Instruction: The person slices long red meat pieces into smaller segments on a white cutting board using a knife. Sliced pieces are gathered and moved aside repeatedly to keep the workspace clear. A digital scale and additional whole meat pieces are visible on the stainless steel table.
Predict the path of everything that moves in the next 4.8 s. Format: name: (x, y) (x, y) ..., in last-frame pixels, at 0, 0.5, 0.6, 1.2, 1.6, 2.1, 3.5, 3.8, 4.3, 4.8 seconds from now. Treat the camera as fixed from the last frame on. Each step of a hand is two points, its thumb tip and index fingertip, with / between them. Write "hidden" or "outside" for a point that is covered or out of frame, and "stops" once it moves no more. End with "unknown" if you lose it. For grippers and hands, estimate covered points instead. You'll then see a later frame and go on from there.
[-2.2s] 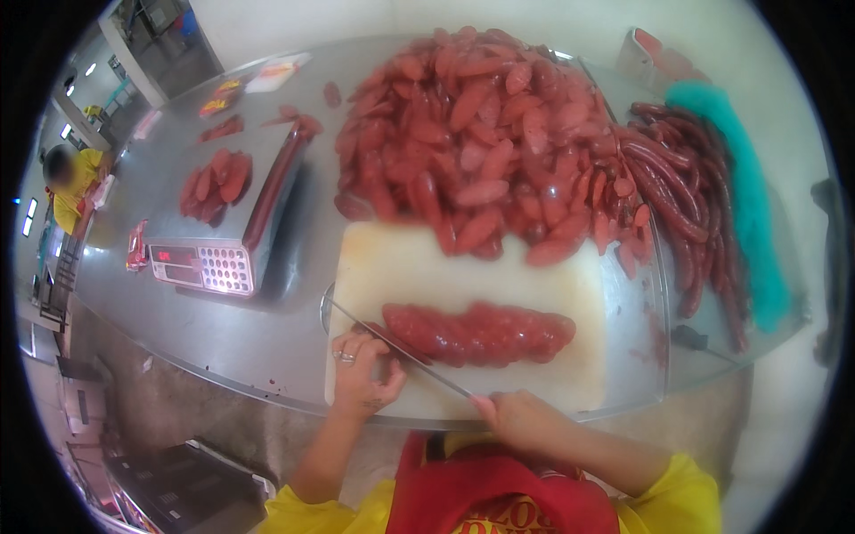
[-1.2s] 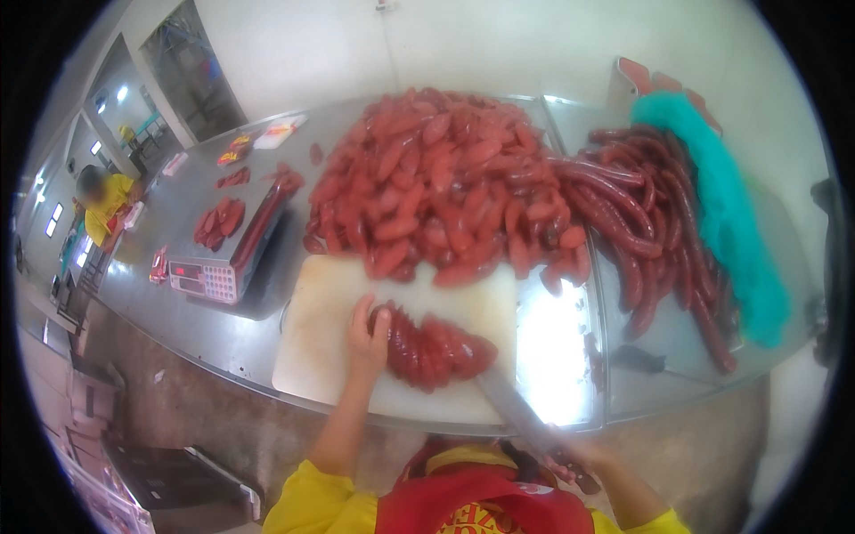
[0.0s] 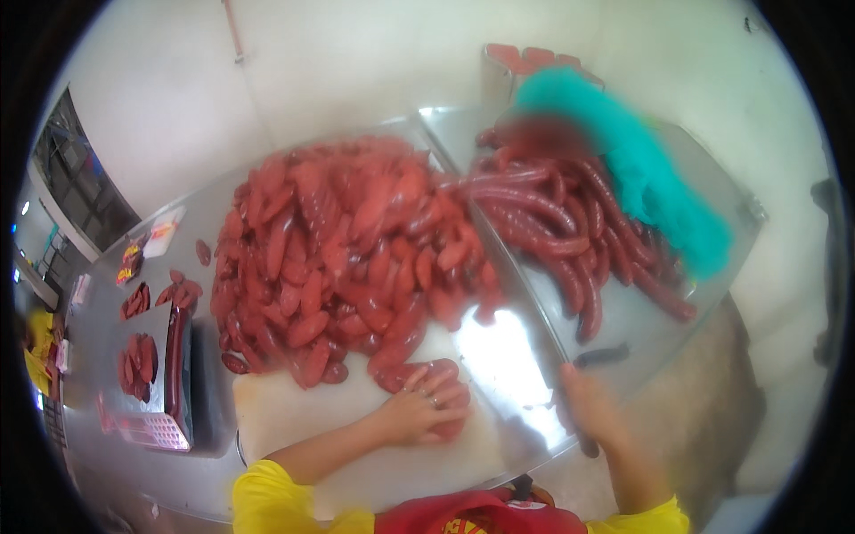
long kitchen knife: (550, 358) (616, 316) (630, 318) (643, 321) (545, 346) (487, 443) (464, 459) (409, 448) (459, 466) (449, 469)
long red sausage: hidden (506, 182) (507, 182) (522, 185) (390, 428) (358, 453) (352, 450) stops
left hand: (451, 440)/(467, 409) (459, 257)/(453, 227) (454, 216)/(446, 193) (521, 206)/(514, 175) (417, 446)/(390, 411) (414, 459)/(403, 450) (399, 458)/(393, 453) (401, 458)/(393, 453) (390, 462)/(380, 456) (370, 467)/(363, 461)
right hand: (568, 362)/(560, 405) (642, 362)/(625, 399) (654, 364)/(636, 401) (656, 381)/(628, 404) (584, 388)/(567, 427) (538, 447)/(561, 447) (521, 471)/(550, 469) (450, 462)/(475, 462) (504, 479)/(535, 477) (503, 486)/(536, 484)

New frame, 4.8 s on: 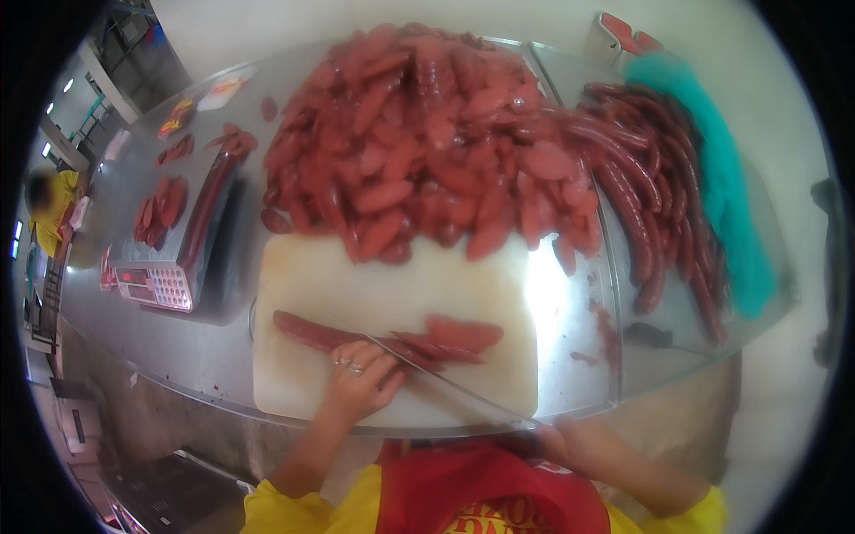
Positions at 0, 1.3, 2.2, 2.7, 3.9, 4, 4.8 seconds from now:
long kitchen knife: (481, 398) (442, 395) (353, 346) (407, 379) (428, 400) (408, 388) (368, 370)
left hand: (396, 372)/(393, 363) (365, 365)/(363, 355) (345, 359)/(341, 350) (324, 354)/(316, 342) (349, 373)/(343, 363) (349, 372)/(343, 363) (338, 366)/(330, 358)
right hand: (534, 432)/(558, 440) (493, 434)/(525, 446) (384, 374)/(417, 391) (459, 422)/(486, 435) (467, 431)/(502, 439) (455, 425)/(491, 434) (418, 412)/(454, 418)

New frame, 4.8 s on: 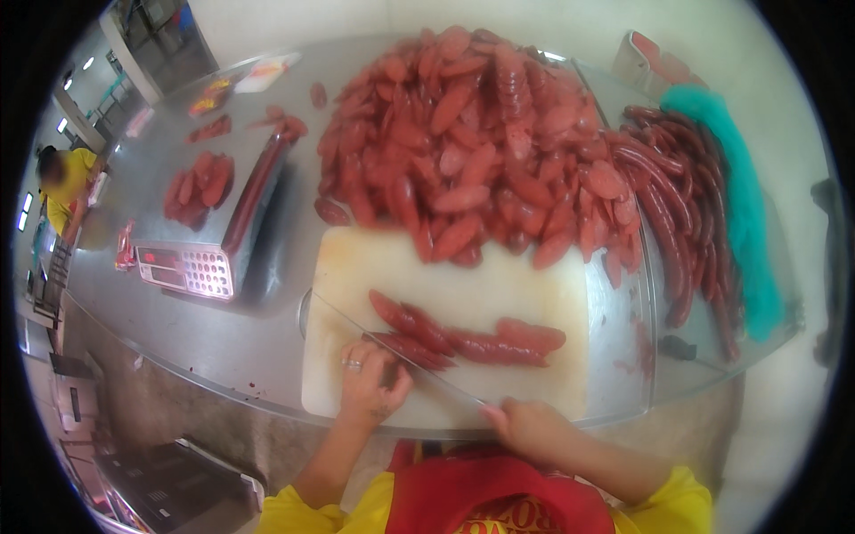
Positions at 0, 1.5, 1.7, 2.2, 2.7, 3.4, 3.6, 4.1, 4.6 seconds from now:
long kitchen knife: (427, 371) (553, 287) (585, 201) (653, 310) (672, 312) (693, 352) (710, 342) (660, 334) (587, 374)
long red sausage: (454, 343) (493, 196) (531, 108) hidden hidden hidden hidden hidden hidden
long red sausage: (655, 171) (655, 171) (655, 171) (655, 171) (655, 171) (649, 184) (677, 194) (538, 350) (484, 348)
left hand: (397, 367)/(393, 358) (510, 210)/(477, 171) (526, 114)/(500, 78) (527, 360)/(554, 329) (590, 175)/(597, 157) (631, 184)/(641, 172) (659, 190)/(668, 175) (534, 377)/(530, 333) (507, 362)/(498, 342)
right hand: (480, 413)/(508, 420) (581, 298)/(574, 355) (609, 220)/(592, 273) (659, 354)/(633, 386) (678, 366)/(655, 394) (691, 395)/(664, 413) (703, 399)/(674, 408) (666, 393)/(635, 416) (614, 393)/(608, 407)

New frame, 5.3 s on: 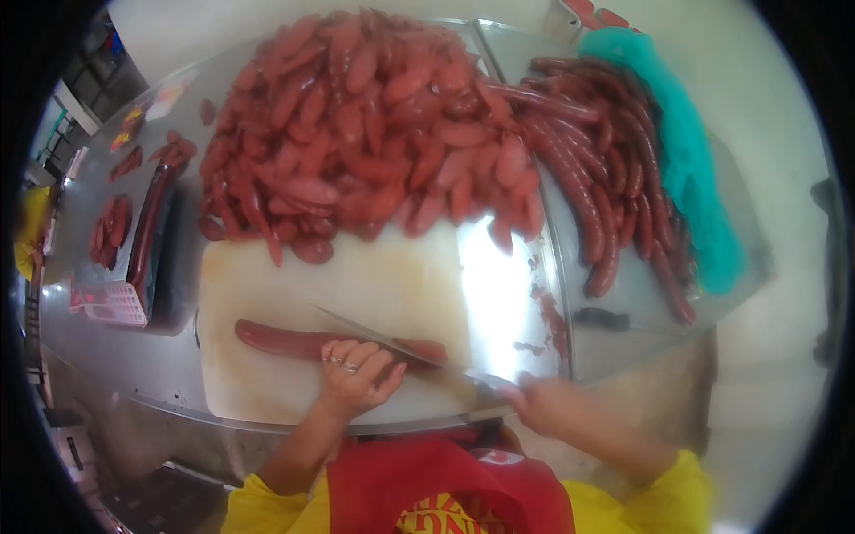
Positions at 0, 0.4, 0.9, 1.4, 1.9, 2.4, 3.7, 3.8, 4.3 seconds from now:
long kitchen knife: (438, 363) (416, 352) (373, 325) (426, 362) (445, 380) (433, 380) (401, 394) (397, 391) (371, 382)
left hand: (395, 365)/(387, 360) (394, 360)/(386, 355) (393, 362)/(386, 358) (390, 364)/(382, 355) (379, 365)/(372, 356) (361, 361)/(351, 354) (329, 368)/(319, 359) (329, 368)/(320, 358) (310, 363)/(303, 355)
right hand: (519, 401)/(545, 404) (486, 385)/(509, 392) (441, 368)/(456, 369) (460, 389)/(482, 395) (510, 423)/(529, 425) (487, 420)/(508, 418) (462, 441)/(491, 443) (451, 435)/(481, 443) (424, 422)/(457, 429)

